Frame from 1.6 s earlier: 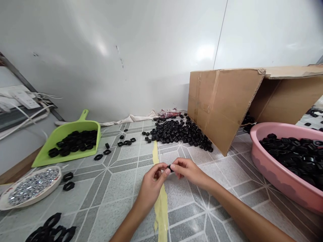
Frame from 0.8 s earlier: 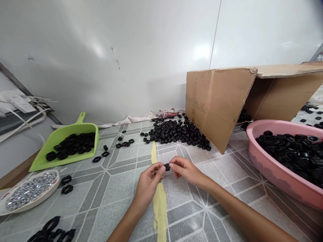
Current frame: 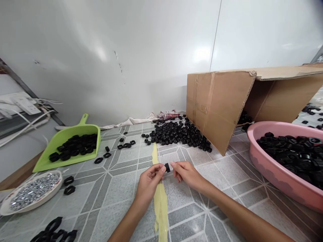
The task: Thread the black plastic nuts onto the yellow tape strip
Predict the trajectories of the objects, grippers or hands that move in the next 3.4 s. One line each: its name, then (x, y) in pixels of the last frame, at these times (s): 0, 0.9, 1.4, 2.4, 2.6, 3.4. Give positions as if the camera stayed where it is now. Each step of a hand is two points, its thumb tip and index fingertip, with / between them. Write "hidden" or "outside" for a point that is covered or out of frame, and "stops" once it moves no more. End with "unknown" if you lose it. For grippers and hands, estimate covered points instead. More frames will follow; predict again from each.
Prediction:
left hand: (166, 167)/(166, 167) (165, 166)/(166, 167) (163, 166)/(167, 170) (170, 170)/(169, 167) (170, 171)/(169, 167) (168, 178)/(171, 169)
right hand: (172, 161)/(175, 176) (167, 173)/(165, 166) (166, 175)/(164, 168) (171, 166)/(170, 175) (170, 165)/(172, 176) (169, 164)/(171, 181)

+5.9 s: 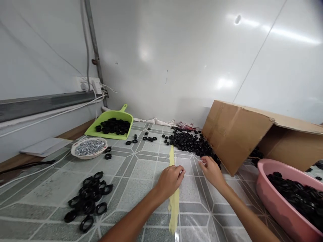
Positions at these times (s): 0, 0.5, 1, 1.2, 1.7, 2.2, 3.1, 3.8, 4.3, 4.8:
black plastic ring nut: hidden hidden hidden (108, 190) outside (206, 229) (170, 159) (171, 160) (176, 161) (179, 162)
small black plastic insert: (204, 161) (195, 155) (199, 166) (200, 168) (199, 169) (220, 210) hidden hidden (187, 156) (183, 162)
left hand: (183, 170)/(183, 173) (180, 170)/(178, 169) (122, 187)/(122, 175) (109, 195)/(108, 185) (147, 206)/(151, 194) outside/(207, 220) (174, 157)/(172, 156) (174, 160)/(173, 158) (180, 161)/(179, 159) (181, 162)/(180, 162)
right hand: (200, 160)/(200, 160) (194, 157)/(196, 153) (198, 167)/(197, 162) (198, 168)/(196, 164) (197, 167)/(195, 164) (223, 214)/(218, 209) unknown

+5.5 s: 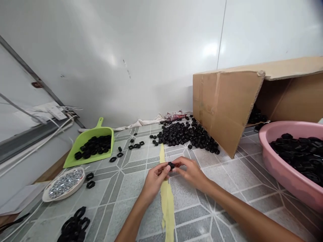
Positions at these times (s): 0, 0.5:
right hand: (175, 170)/(172, 167) (174, 166)/(176, 173)

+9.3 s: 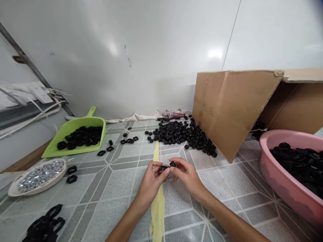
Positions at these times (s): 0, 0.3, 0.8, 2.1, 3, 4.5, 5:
black plastic ring nut: (164, 168) (169, 167) (169, 169) (169, 170) (167, 167) (173, 169) (171, 170)
left hand: (170, 168)/(163, 166) (170, 169)/(170, 163) (170, 167)/(170, 164) (170, 170)/(171, 171) (169, 169)/(171, 170) (175, 175)/(175, 167) (174, 175)/(174, 167)
right hand: (171, 168)/(169, 162) (172, 168)/(169, 163) (170, 173)/(168, 169) (174, 173)/(169, 171) (173, 171)/(168, 167) (174, 164)/(178, 175) (174, 165)/(177, 176)

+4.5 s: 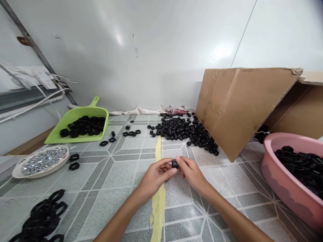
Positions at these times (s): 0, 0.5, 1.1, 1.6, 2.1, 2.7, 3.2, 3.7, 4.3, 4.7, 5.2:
black plastic ring nut: (175, 163) (173, 164) (170, 163) (171, 165) (176, 168) (180, 158) hidden hidden hidden hidden hidden
small black plastic insert: (175, 163) (174, 164) (171, 163) (171, 165) (177, 168) (180, 158) hidden hidden hidden hidden hidden
black plastic ring nut: (138, 132) (138, 132) (138, 132) (138, 132) (138, 132) (138, 132) (138, 132) (138, 132) (138, 132) (161, 155) (163, 160)
left hand: (177, 169)/(176, 161) (176, 168)/(175, 161) (175, 168)/(176, 162) (176, 171)/(176, 168) (178, 175)/(179, 170) (170, 169)/(171, 161) (166, 163)/(168, 168) (142, 153)/(151, 156) (128, 149)/(140, 150) (156, 151)/(159, 152) (171, 162)/(169, 156)
right hand: (176, 158)/(178, 170) (175, 159)/(178, 170) (175, 160)/(178, 172) (175, 162)/(178, 171) (176, 159)/(181, 171) (176, 161)/(176, 157) (274, 197)/(264, 181) unknown

